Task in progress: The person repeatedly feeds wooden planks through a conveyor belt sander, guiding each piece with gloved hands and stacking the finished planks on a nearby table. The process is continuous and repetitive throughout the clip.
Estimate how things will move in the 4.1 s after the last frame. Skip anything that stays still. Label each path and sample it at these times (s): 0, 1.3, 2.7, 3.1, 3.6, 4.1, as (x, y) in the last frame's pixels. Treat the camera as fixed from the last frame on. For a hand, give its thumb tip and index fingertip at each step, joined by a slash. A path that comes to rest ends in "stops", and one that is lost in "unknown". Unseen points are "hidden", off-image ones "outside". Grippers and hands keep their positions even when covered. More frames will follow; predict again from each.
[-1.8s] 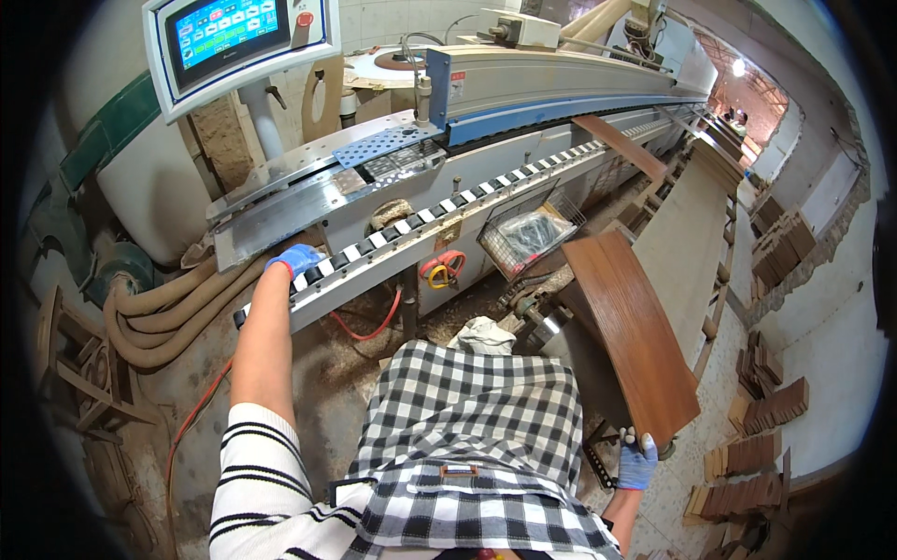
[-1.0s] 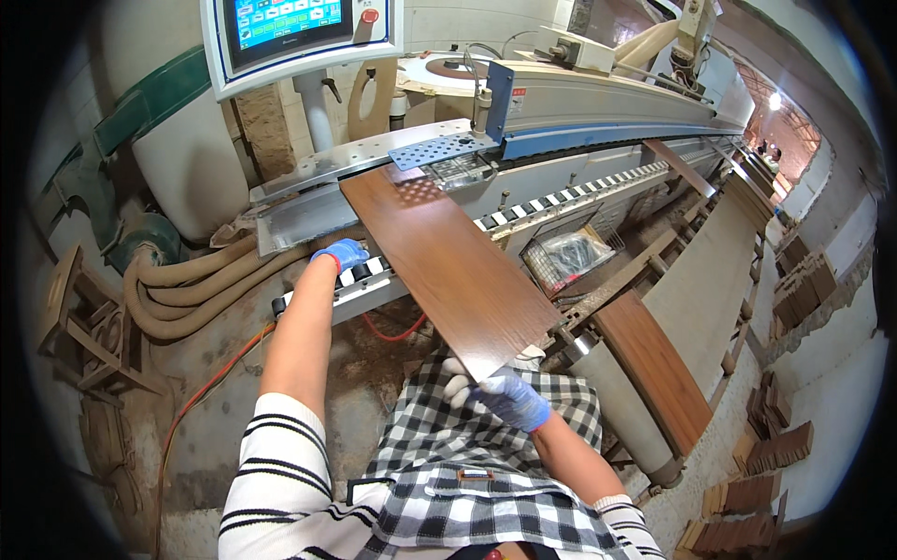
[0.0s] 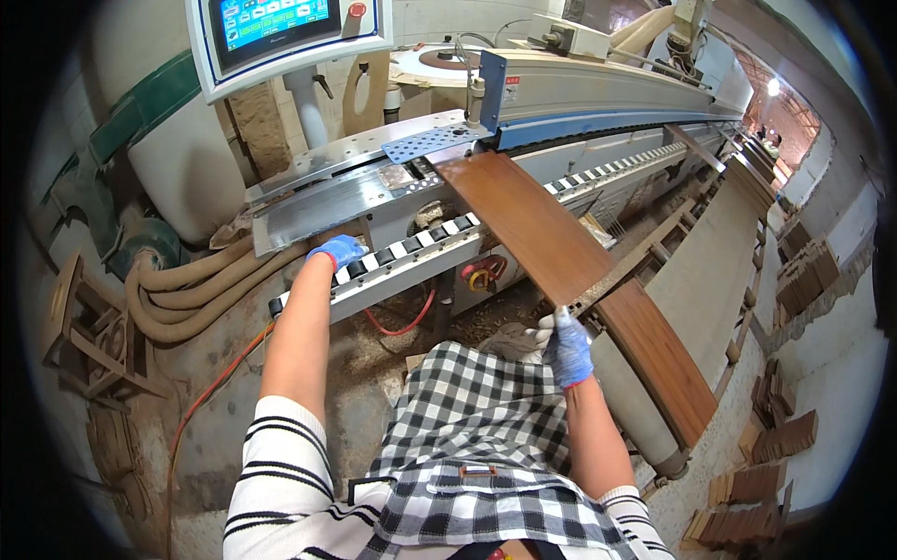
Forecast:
brown wooden plank: (530, 221) (689, 152) stops
brown wooden plank: (662, 357) (662, 370) (444, 275) (422, 262) (492, 238) (572, 217)
right hand: (564, 307)/(544, 323) (655, 457)/(653, 453) (480, 386)/(462, 381) (450, 375)/(440, 369) (520, 333)/(503, 343) (598, 301)/(579, 308)

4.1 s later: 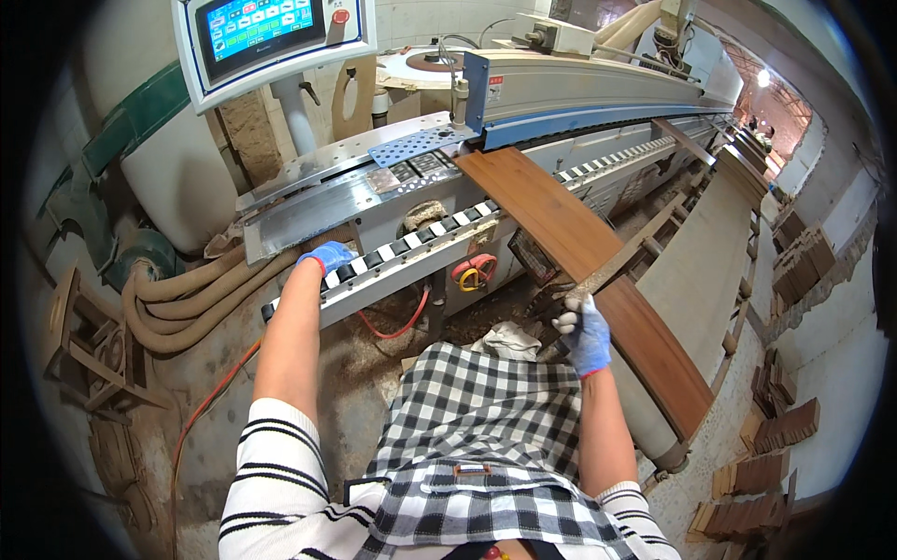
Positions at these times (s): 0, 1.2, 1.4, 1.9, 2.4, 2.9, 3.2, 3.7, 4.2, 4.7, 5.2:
brown wooden plank: (549, 213) (645, 163) (645, 163) (645, 163) (645, 163) (645, 163) (645, 163) (645, 163) (645, 163) hidden hidden
brown wooden plank: (657, 350) (655, 364) (657, 365) (614, 296) (415, 274) (374, 263) (393, 257) (506, 222) (643, 160) stops
right hand: (588, 297)/(570, 305) (639, 441)/(636, 440) (642, 432)/(638, 427) (635, 421)/(632, 403) (488, 360)/(475, 366) (433, 382)/(421, 372) (468, 359)/(455, 363) (555, 302)/(540, 321) (650, 385)/(661, 377) (680, 431)/(684, 433) (646, 441)/(640, 439)

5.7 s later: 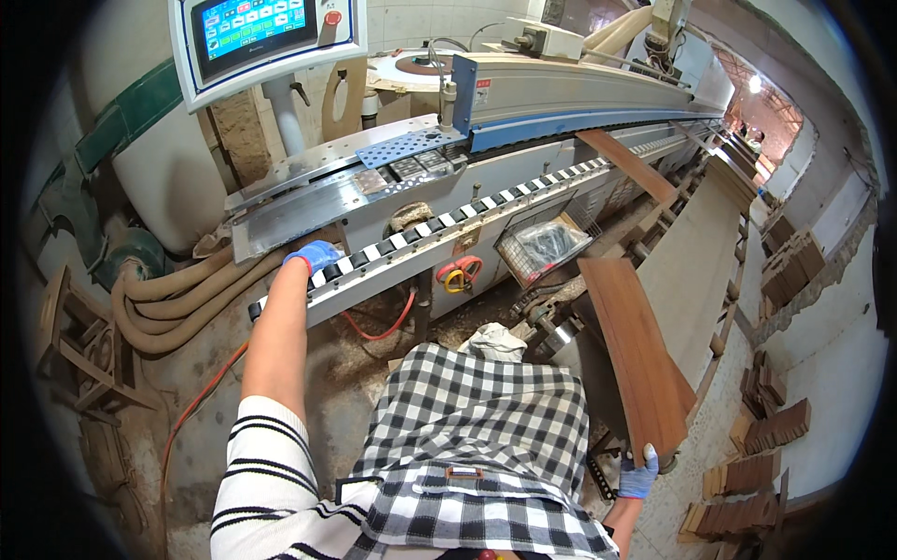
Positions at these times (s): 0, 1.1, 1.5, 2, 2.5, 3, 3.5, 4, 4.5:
brown wooden plank: (635, 353) (359, 259) (387, 242) (495, 217) (636, 150) stops
brown wooden plank: (684, 391) (684, 391) (684, 391) (684, 391) (684, 391) (639, 351) (637, 351) (617, 369) (626, 332)
right hand: (649, 449)/(650, 435) (432, 371)/(423, 370) (467, 349)/(455, 357) (551, 295)/(534, 315) (653, 411)/(667, 411) (657, 430)/(664, 428) (663, 430)/(656, 435) (622, 448)/(616, 446) (645, 441)/(647, 424)

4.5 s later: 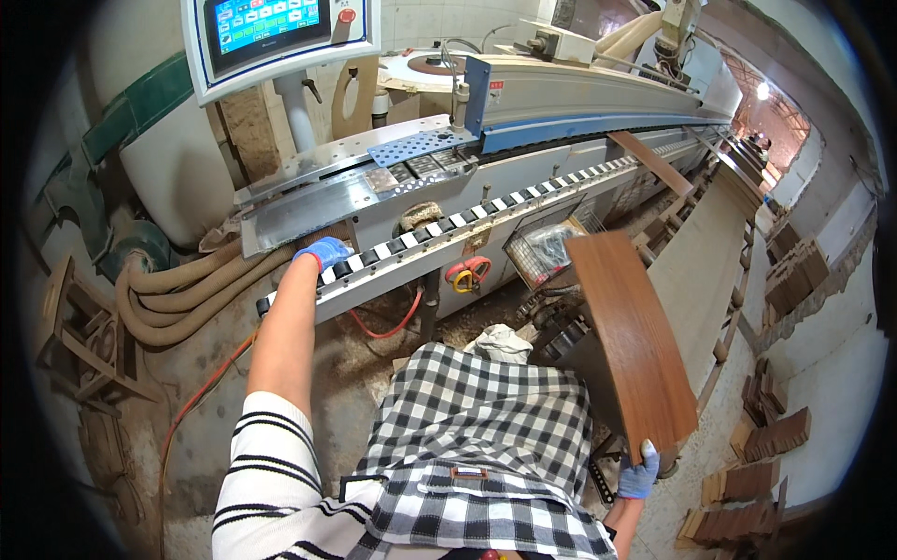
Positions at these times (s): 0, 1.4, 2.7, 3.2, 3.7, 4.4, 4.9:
brown wooden plank: (635, 336) (419, 244) (659, 180) stops
brown wooden plank: (643, 357) (643, 357) (643, 357) (631, 361) (627, 359) (532, 284) (407, 266)
left hand: (353, 252)/(345, 254) (357, 254)/(350, 251) (337, 250)/(338, 250) (334, 249)/(334, 251) (342, 231)/(340, 232) (324, 241)/(316, 251) (329, 243)/(322, 256)
right hand: (648, 446)/(650, 429) (463, 353)/(452, 366) (671, 439)/(676, 441) (645, 444)/(640, 447) (638, 422)/(632, 414) (598, 386)/(589, 371) (445, 373)/(429, 356)

